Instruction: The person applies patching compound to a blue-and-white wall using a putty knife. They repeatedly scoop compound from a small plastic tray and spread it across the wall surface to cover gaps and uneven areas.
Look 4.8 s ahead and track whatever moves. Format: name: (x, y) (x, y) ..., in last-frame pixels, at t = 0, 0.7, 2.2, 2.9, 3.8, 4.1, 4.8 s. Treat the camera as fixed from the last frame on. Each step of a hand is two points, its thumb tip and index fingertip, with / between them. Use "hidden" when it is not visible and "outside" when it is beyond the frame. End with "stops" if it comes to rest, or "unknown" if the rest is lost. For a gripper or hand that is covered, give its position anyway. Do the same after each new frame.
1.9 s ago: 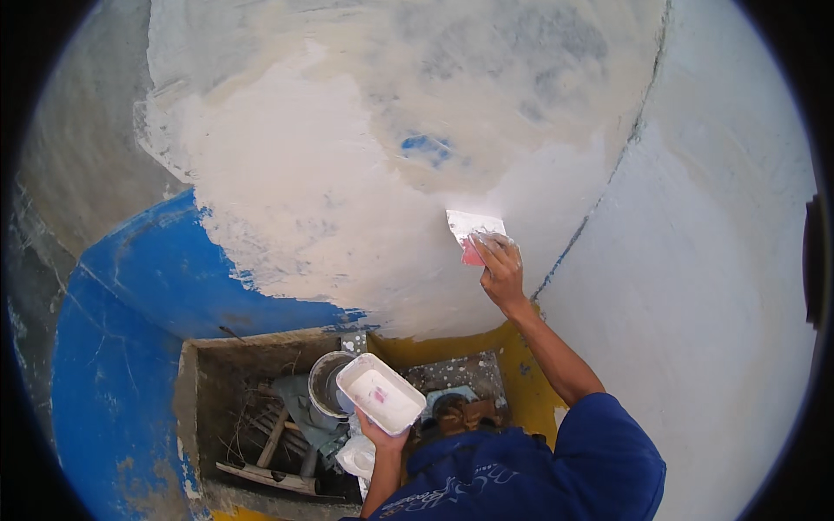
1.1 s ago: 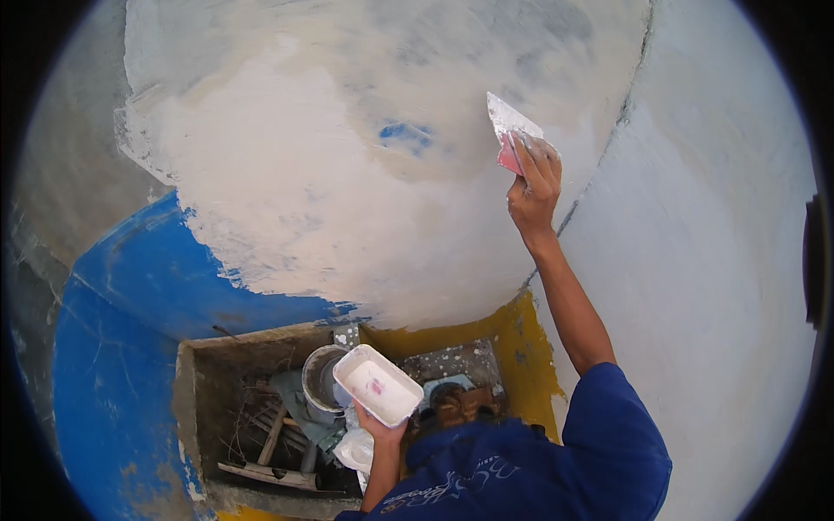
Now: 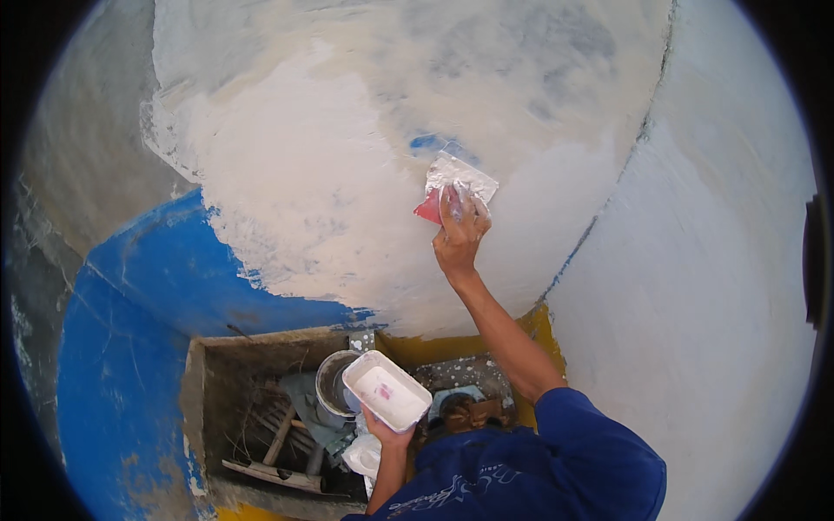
red-handled putty knife: (452, 189) (426, 231) (440, 224) (429, 189) (388, 211) (480, 108) (439, 201)
right hand: (452, 223)/(443, 191) (442, 256)/(426, 230) (452, 256)/(434, 230) (428, 232)/(413, 198) (405, 246)/(382, 213) (475, 160)/(467, 116) (440, 227)/(427, 200)

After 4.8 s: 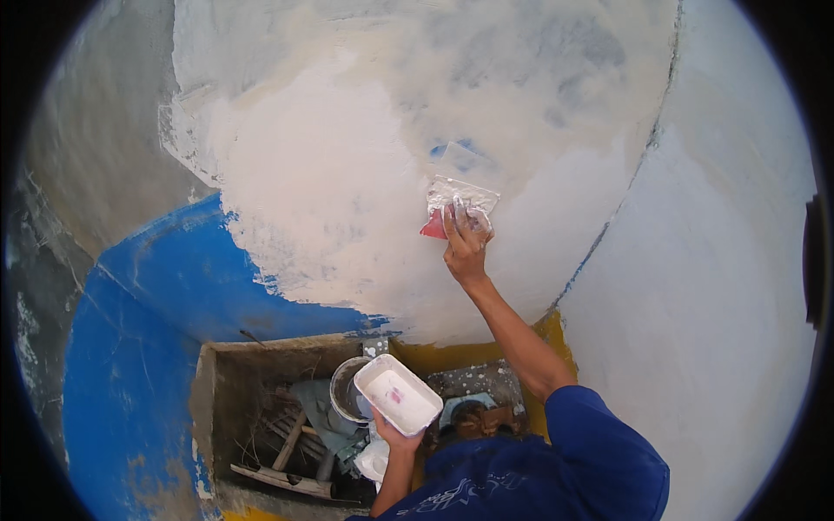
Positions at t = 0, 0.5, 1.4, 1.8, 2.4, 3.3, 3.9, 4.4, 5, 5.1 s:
red-handled putty knife: (457, 208) (520, 159) (465, 206) (459, 238) (485, 230) (462, 243) (454, 225) (462, 251) (522, 193) (528, 184)
right hand: (459, 234)/(446, 207) (527, 198)/(515, 166) (466, 245)/(451, 217) (470, 271)/(453, 248) (494, 262)/(483, 235) (482, 269)/(463, 243) (469, 257)/(451, 227) (476, 277)/(463, 251) (523, 235)/(513, 202) (527, 227)/(517, 194)

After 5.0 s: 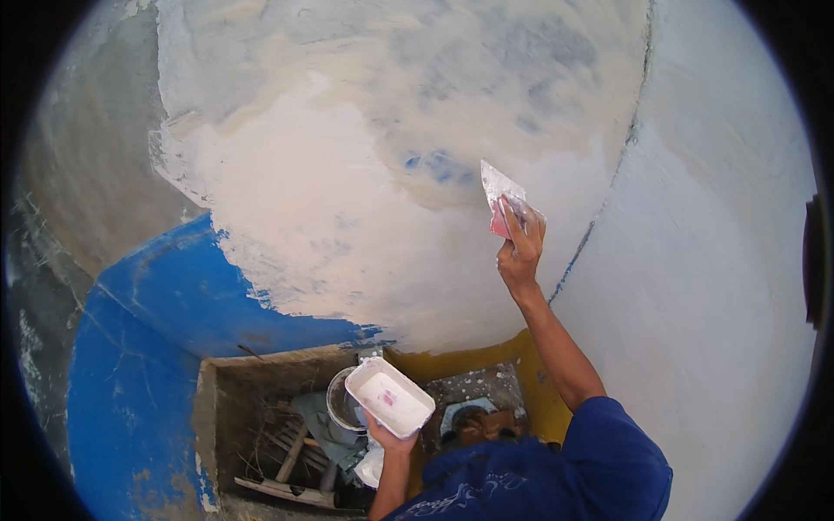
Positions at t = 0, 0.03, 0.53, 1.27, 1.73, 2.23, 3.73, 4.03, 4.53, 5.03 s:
red-handled putty knife: (503, 198) (509, 188) (516, 211) (451, 148) (428, 194) (453, 181) (483, 178) (438, 222) (430, 196) (496, 112)
right hand: (507, 239)/(494, 207) (510, 231)/(498, 199) (523, 233)/(521, 208) (466, 192)/(446, 159) (443, 236)/(418, 208) (456, 224)/(439, 196) (487, 223)/(475, 189) (459, 246)/(439, 221) (456, 223)/(434, 196) (505, 142)/(497, 106)

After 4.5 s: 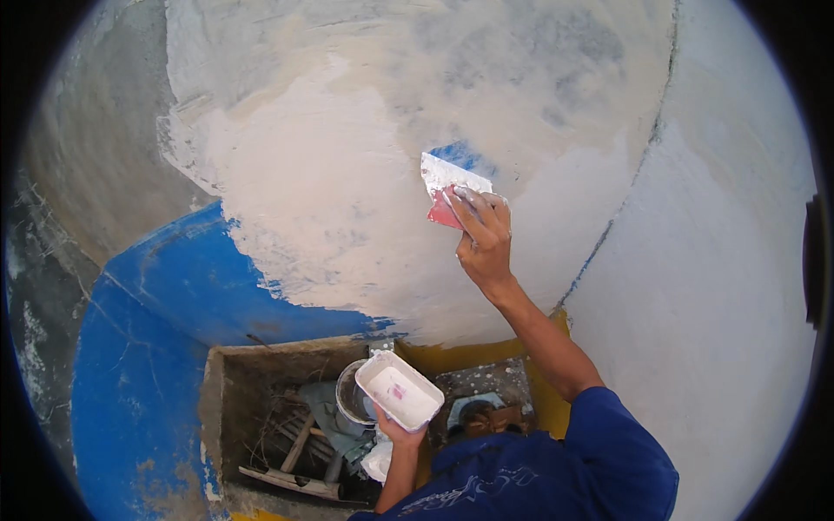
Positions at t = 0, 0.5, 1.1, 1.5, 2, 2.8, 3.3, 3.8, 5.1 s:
red-handled putty knife: (452, 189) (525, 104) (493, 115) (451, 231) (401, 395) (444, 382) (505, 194) (449, 214) (447, 241)
white plastic tray: (399, 391) (395, 391) (397, 391) (399, 391) (398, 390) (424, 389) (430, 387) (407, 396) hidden
left hand: (373, 401)/(391, 379) (370, 402)/(388, 380) (370, 402)/(389, 380) (373, 404)/(391, 381) (364, 406)/(383, 375) (390, 400)/(411, 378) (395, 392)/(416, 373) (377, 403)/(398, 379) unknown
right hand: (477, 218)/(456, 188) (533, 135)/(527, 98) (514, 159)/(495, 120) (479, 255)/(461, 234) (415, 398)/(411, 379) (452, 373)/(441, 368) (493, 231)/(497, 202) (453, 247)/(440, 221) (463, 263)/(457, 238)

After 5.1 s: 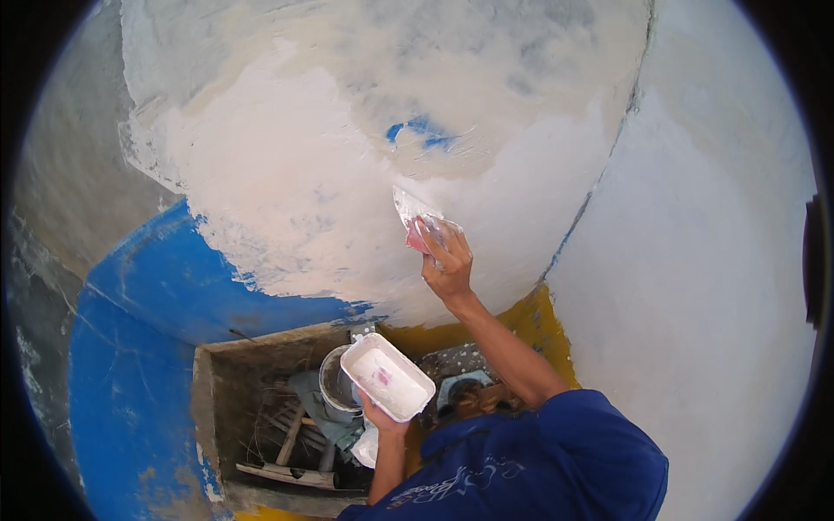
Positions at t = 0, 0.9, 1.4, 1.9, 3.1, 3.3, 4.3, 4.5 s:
red-handled putty knife: (418, 220) (446, 187) (472, 166) (412, 205) (475, 185) (475, 170) (429, 149) (421, 211)
right hand: (436, 241)/(428, 217) (443, 220)/(433, 194) (472, 199)/(473, 167) (418, 233)/(402, 208) (488, 220)/(468, 195) (487, 206)/(464, 182) (437, 191)/(409, 165) (437, 239)/(408, 222)

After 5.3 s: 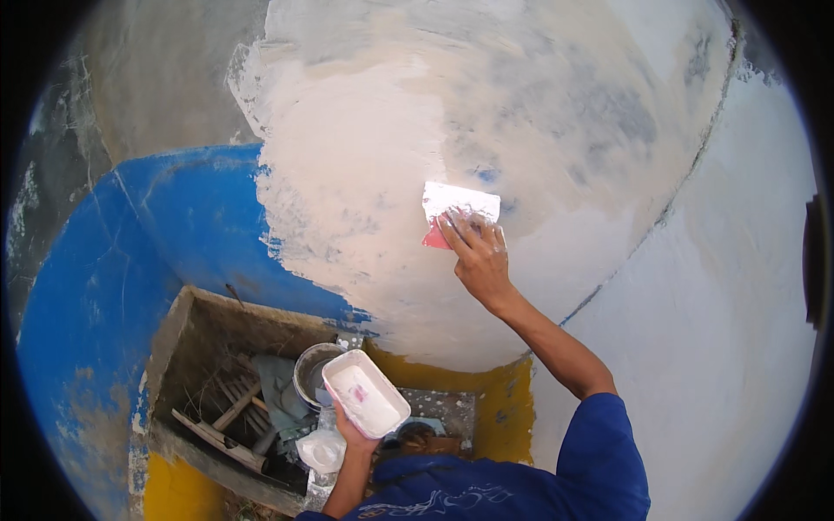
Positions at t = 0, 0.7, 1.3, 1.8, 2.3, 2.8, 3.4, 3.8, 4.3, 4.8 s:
red-handled putty knife: (457, 212) (491, 203) (468, 243) (533, 186) (493, 167) (492, 207) (539, 196) (518, 215) (453, 264) (479, 260)
right hand: (471, 245)/(445, 218) (501, 241)/(478, 209) (476, 271)/(457, 247) (538, 232)/(521, 199) (500, 219)/(481, 183) (485, 248)/(472, 218) (537, 239)/(526, 206) (527, 249)/(511, 218) (465, 288)/(447, 260) (487, 288)/(470, 263)

